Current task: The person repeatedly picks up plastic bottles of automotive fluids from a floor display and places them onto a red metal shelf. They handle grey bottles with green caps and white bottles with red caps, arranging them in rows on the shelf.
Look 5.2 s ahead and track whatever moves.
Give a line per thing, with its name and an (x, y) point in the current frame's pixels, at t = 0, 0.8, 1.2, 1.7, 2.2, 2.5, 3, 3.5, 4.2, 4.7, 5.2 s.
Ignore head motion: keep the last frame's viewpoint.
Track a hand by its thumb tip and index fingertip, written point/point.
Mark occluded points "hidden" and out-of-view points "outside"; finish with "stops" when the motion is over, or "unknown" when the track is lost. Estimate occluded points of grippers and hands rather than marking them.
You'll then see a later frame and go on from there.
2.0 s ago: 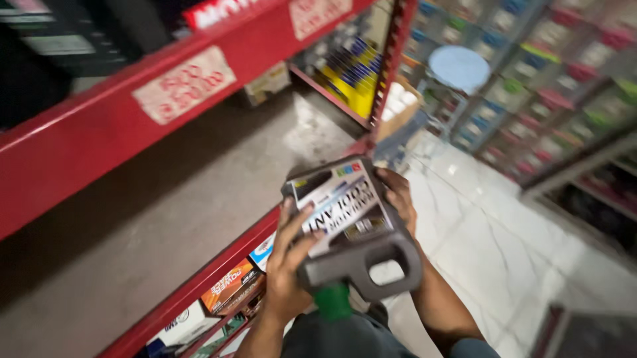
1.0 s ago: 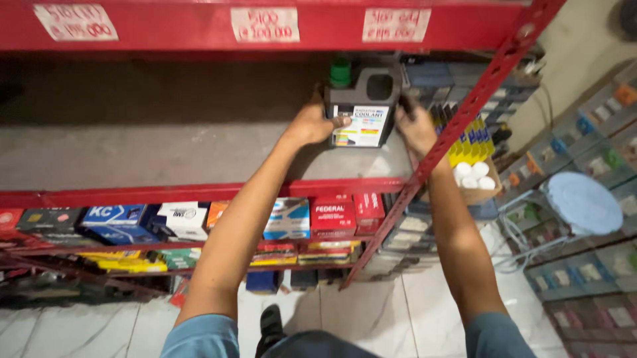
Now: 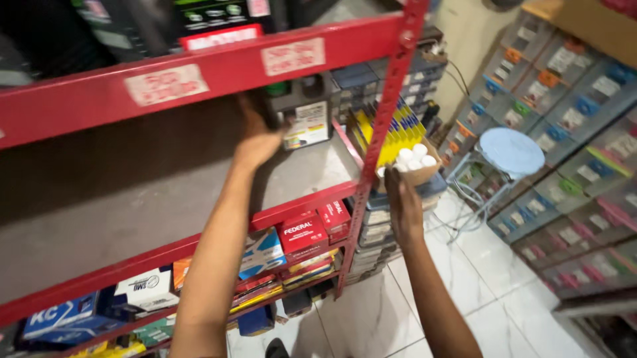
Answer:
left hand: (293, 122)/(240, 95) outside outside outside outside unknown
right hand: (404, 187)/(395, 172) outside outside outside outside outside outside outside outside outside outside

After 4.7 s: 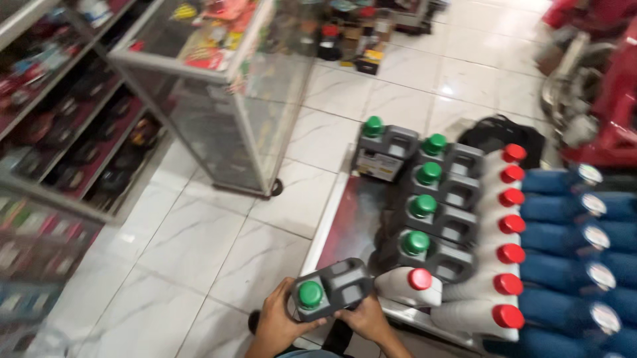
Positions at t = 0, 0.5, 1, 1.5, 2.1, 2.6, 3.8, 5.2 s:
grey coolant bottle with green cap: (332, 290) (281, 344) outside outside hidden hidden hidden hidden
left hand: (326, 320)/(306, 287) outside outside outside unknown
right hand: (335, 313)/(346, 282) (304, 346)/(294, 314) outside outside unknown

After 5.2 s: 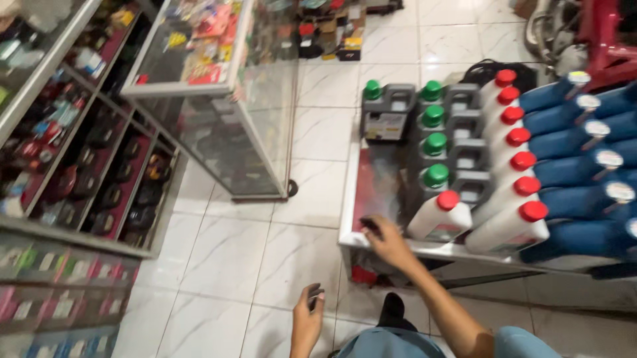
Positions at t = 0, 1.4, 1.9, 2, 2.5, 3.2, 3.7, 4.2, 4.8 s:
grey coolant bottle with green cap: (387, 112) (353, 104) (308, 193) (310, 215) (313, 258) outside outside outside outside
left hand: (320, 294)/(317, 286) (351, 121)/(335, 103) (296, 193)/(292, 185) (296, 218)/(287, 205) (308, 265)/(286, 259) outside outside unknown
right hand: (363, 232)/(363, 222) (342, 201)/(347, 191) (344, 217)/(358, 191) (343, 225)/(352, 200) (317, 249)/(308, 221) outside outside outside outside

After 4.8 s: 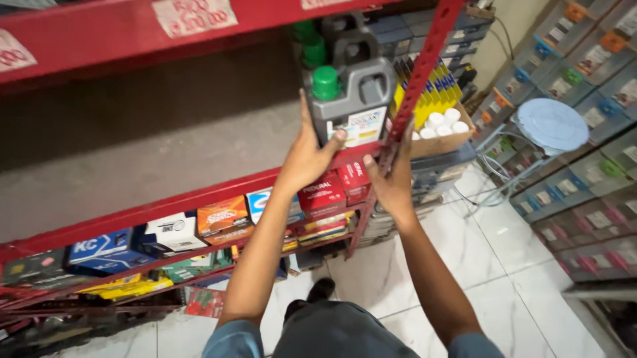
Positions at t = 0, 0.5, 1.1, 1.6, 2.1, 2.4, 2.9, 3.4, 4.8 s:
grey coolant bottle with green cap: (351, 106) (315, 162) stops
left hand: (341, 132)/(294, 91) (393, 323)/(394, 286) outside outside outside outside outside outside outside
right hand: (362, 162)/(413, 124) (443, 316)/(460, 302) outside outside outside outside outside outside outside/(252, 340)

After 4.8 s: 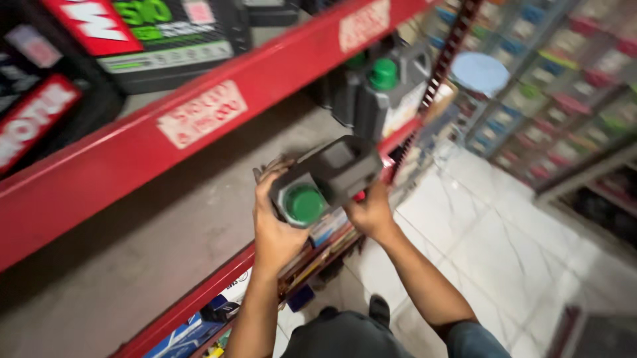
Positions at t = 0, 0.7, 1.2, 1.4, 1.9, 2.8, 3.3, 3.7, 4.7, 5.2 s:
grey coolant bottle with green cap: (326, 182) (217, 118) (244, 75) (244, 77) (261, 69) stops
left hand: (329, 207)/(285, 168) (221, 141)/(192, 129) (219, 58)/(194, 38) (215, 57)/(192, 40) (287, 136)/(272, 115) (475, 305)/(484, 297) outside outside outside outside
right hand: (340, 194)/(346, 168) (277, 152)/(283, 150) (285, 149)/(292, 149) (288, 148)/(293, 147) (293, 160)/(300, 160) outside outside outside outside outside

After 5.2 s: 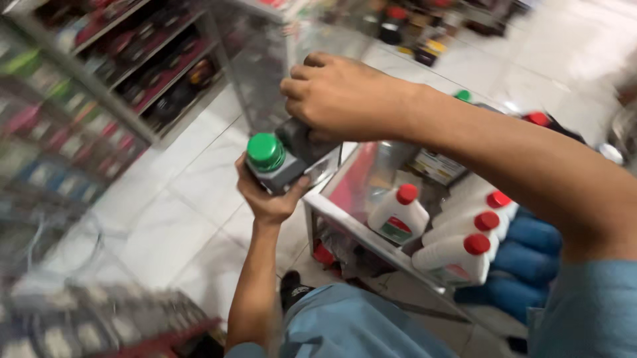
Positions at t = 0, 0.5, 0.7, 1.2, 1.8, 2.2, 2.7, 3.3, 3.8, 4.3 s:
grey coolant bottle with green cap: (294, 157) (136, 291) outside outside outside outside outside outside hidden hidden
left hand: (309, 176)/(262, 145) (166, 327)/(91, 324) outside outside outside outside unknown
right hand: (319, 134)/(311, 110) (200, 261)/(103, 222) (163, 347)/(19, 333) outside outside outside outside outside outside outside

